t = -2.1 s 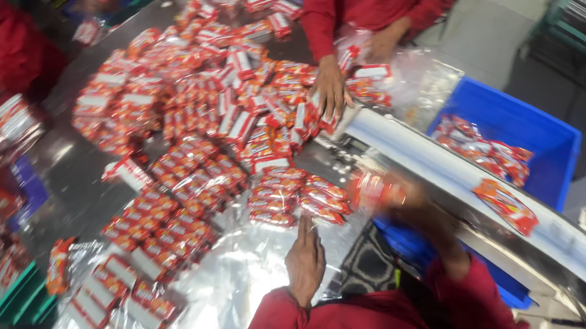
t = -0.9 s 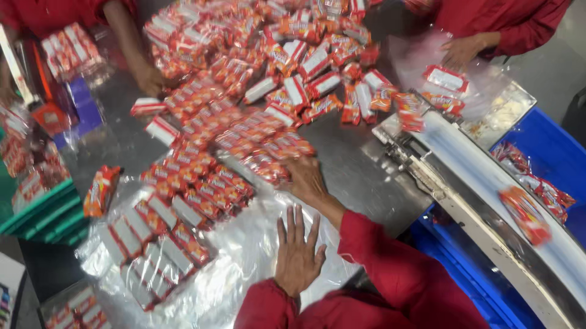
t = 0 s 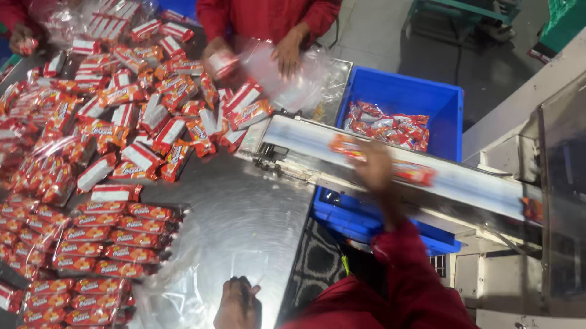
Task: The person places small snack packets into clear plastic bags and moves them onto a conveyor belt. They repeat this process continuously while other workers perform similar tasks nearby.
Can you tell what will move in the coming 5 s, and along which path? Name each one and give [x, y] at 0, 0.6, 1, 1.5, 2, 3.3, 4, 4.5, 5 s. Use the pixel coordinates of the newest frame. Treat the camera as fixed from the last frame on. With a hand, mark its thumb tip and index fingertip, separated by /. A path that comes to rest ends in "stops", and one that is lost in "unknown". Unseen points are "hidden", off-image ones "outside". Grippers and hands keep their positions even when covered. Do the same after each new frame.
clear plastic bag: [206, 274] [206, 277] [212, 273] [218, 263] [228, 261] [246, 220] [266, 212] [253, 206] [225, 229]
bunch of red snack packets: [353, 149] [286, 89] [215, 251] [268, 131] [257, 175] [250, 223] [267, 212] [242, 201] [177, 225]
bunch of red snack packets: hidden hidden hidden hidden hidden hidden [274, 176] [231, 231] [175, 254]
left hand: [254, 285]/[248, 283] [242, 285]/[238, 281] [246, 292]/[245, 288] [250, 275]/[246, 278] [250, 266]/[248, 268] [267, 257]/[265, 242] [270, 254]/[260, 231] [273, 257]/[268, 218] [254, 265]/[235, 229]
right hand: [343, 155]/[351, 128] [299, 113]/[293, 101] [228, 245]/[216, 236] [275, 150]/[269, 115] [254, 195]/[255, 153] [267, 234]/[274, 214] [290, 192]/[276, 167] [268, 235]/[263, 214] [279, 145]/[268, 128]

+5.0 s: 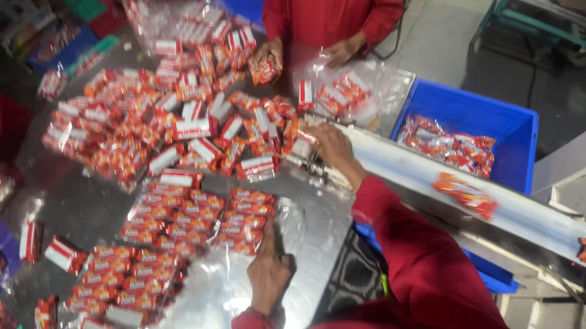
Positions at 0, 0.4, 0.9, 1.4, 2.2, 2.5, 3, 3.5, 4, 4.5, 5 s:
clear plastic bag: [255, 222] [248, 219] [254, 210] [241, 213] [270, 218] [264, 210] [259, 204] [61, 196] stops
clear plastic bag: hidden hidden hidden hidden hidden hidden hidden [228, 256] [236, 253] [234, 261] [256, 250]
bunch of red snack packets: [300, 139] [338, 142] [292, 253] [267, 213] [265, 228] [265, 228] hidden hidden hidden hidden hidden
bunch of red snack packets: hidden hidden hidden hidden [335, 199] [299, 243] [274, 220] hidden hidden hidden hidden
bunch of red snack packets: hidden hidden hidden hidden hidden hidden hidden hidden [380, 159] [362, 142] [316, 206]
left hand: [282, 260]/[268, 222] [277, 262]/[263, 221] [279, 260]/[265, 226] [277, 245]/[268, 218] [291, 262]/[277, 238] [298, 272]/[284, 236] [295, 265]/[275, 238] [273, 258]/[256, 247] [279, 270]/[274, 256] [280, 283]/[274, 259] [296, 251]/[292, 245]
right hand: [318, 146]/[309, 127] [348, 157]/[347, 127] [313, 244]/[294, 217] [289, 215]/[298, 196] [328, 202]/[323, 182] [298, 247]/[305, 231] [290, 232]/[290, 207] [312, 221]/[302, 203] [376, 173]/[385, 149] [364, 163]/[367, 137] [317, 228]/[326, 181]

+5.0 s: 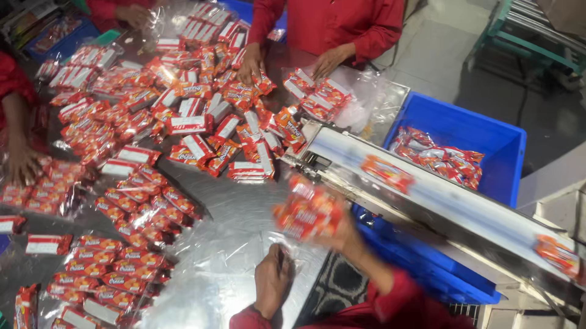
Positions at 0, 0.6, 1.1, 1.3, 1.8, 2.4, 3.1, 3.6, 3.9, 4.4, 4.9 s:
clear plastic bag: [247, 254] [226, 262] [235, 256] [267, 244] [289, 212] [290, 210] [251, 211] [260, 213] [257, 218] stops
bunch of red snack packets: [309, 212] [260, 243] [276, 262] [269, 254] [251, 201] stops
bunch of red snack packets: hidden hidden hidden hidden [388, 159] [323, 247] [243, 227] stops
bunch of red snack packets: hidden hidden hidden hidden hidden hidden hidden [298, 124] [297, 126] [313, 144] [284, 206]
left hand: [288, 257]/[284, 251] [257, 266]/[256, 256] [257, 286]/[241, 244] [290, 296]/[287, 253] [294, 265]/[291, 242] [294, 260]/[283, 236] [279, 270]/[277, 231] [283, 252]/[276, 214] [280, 262]/[275, 226] [276, 264]/[265, 230] [300, 264]/[299, 236]
right hand: [309, 234]/[320, 187] [267, 262]/[277, 220] [285, 269]/[278, 254] [286, 261]/[280, 239] [359, 182]/[367, 154] [324, 248]/[315, 222] [285, 254]/[282, 235] [304, 137]/[301, 117] [303, 139]/[306, 109] [315, 169]/[315, 135] [294, 217]/[307, 198]

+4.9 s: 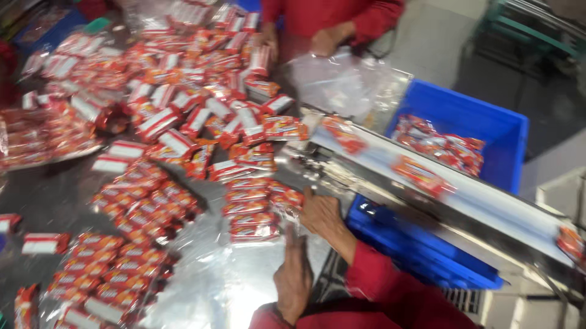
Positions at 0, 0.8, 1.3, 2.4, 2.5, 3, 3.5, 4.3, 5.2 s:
clear plastic bag: [261, 212] [264, 215] [271, 208] [254, 202] [243, 206] [241, 209] [238, 213] [35, 148] [35, 148]
bunch of red snack packets: hidden [394, 161] [339, 237] [303, 232] [289, 235] [278, 244] [256, 237] hidden hidden
left hand: [303, 258]/[302, 230] [306, 260]/[297, 230] [302, 254]/[284, 222] [279, 246]/[253, 216] [273, 258]/[246, 225] [263, 260]/[242, 224] [270, 258]/[254, 225] [248, 289]/[240, 285] [246, 277]/[245, 278]
right hand: [296, 211]/[310, 192] [397, 176]/[407, 151] [355, 244]/[332, 217] [314, 237]/[304, 215] [297, 240]/[292, 213] [290, 265]/[281, 224] [278, 255]/[276, 235] [278, 256]/[261, 235] [377, 156]/[386, 126]

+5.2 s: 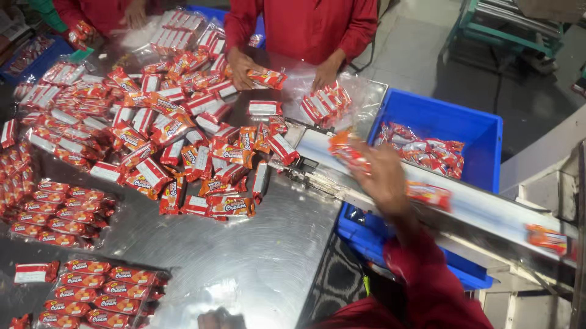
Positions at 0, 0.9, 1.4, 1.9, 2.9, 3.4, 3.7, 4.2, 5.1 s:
clear plastic bag: [220, 297] [209, 297] [204, 310] [263, 255] [291, 230] [274, 217] [255, 211] [265, 217] [268, 213]
bunch of red snack packets: [353, 153] [244, 260] [269, 277] [271, 240] [296, 211] [269, 201] [261, 196] stops
bunch of red snack packets: hidden hidden hidden hidden [309, 245] [256, 225] [244, 221] stops
bunch of red snack packets: hidden hidden hidden hidden hidden hidden hidden [350, 154] [322, 249]
left hand: [232, 296]/[231, 297] [227, 293]/[224, 284] [222, 311]/[199, 291] [281, 299]/[279, 278] [298, 270]/[281, 243] [315, 275]/[317, 238] [281, 261]/[270, 226] [283, 251]/[273, 225] [303, 265]/[288, 224]
right hand: [351, 167]/[356, 136] [248, 288]/[248, 237] [275, 283]/[260, 250] [269, 255]/[272, 232] [319, 236]/[310, 214] [288, 239]/[290, 206] [287, 259]/[276, 235] [350, 168]/[350, 151] [334, 258]/[317, 228]

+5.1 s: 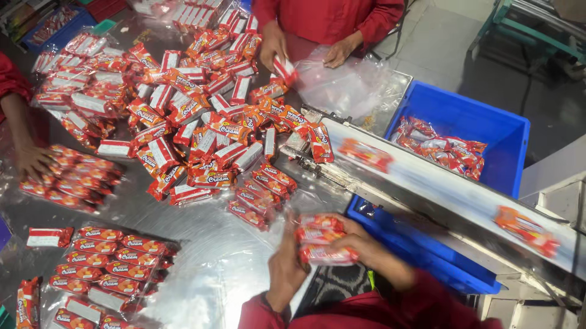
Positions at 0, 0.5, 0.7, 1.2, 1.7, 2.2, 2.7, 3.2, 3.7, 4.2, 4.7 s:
clear plastic bag: [273, 201] [273, 197] [272, 200] [269, 197] [253, 201] [239, 201] [213, 197] [168, 193] stops
clear plastic bag: hidden hidden hidden hidden hidden hidden hidden [239, 261] [250, 243] [233, 250] [213, 241]
bunch of red snack packets: [325, 240] [287, 199] [287, 199] [287, 199] [287, 199] [287, 199] hidden hidden hidden hidden hidden
bunch of red snack packets: hidden hidden [399, 175] [326, 228] [292, 237] [279, 221] [267, 199] hidden hidden hidden hidden
left hand: [305, 255]/[293, 214] [291, 227]/[281, 213] [297, 246]/[299, 226] [293, 245]/[279, 218] [284, 252]/[278, 216] [279, 252]/[248, 227] [267, 247]/[236, 224] [267, 268]/[236, 240] [267, 265]/[251, 247] [274, 279]/[270, 268] [259, 273]/[254, 261]
right hand: [337, 250]/[321, 219] [368, 181]/[380, 151] [400, 181]/[406, 157] [334, 241]/[325, 209] [299, 251]/[293, 220] [301, 234]/[302, 219] [288, 219]/[284, 206] [221, 221]/[218, 192] [292, 246]/[281, 224] [396, 173]/[400, 146] [296, 175]/[287, 154]

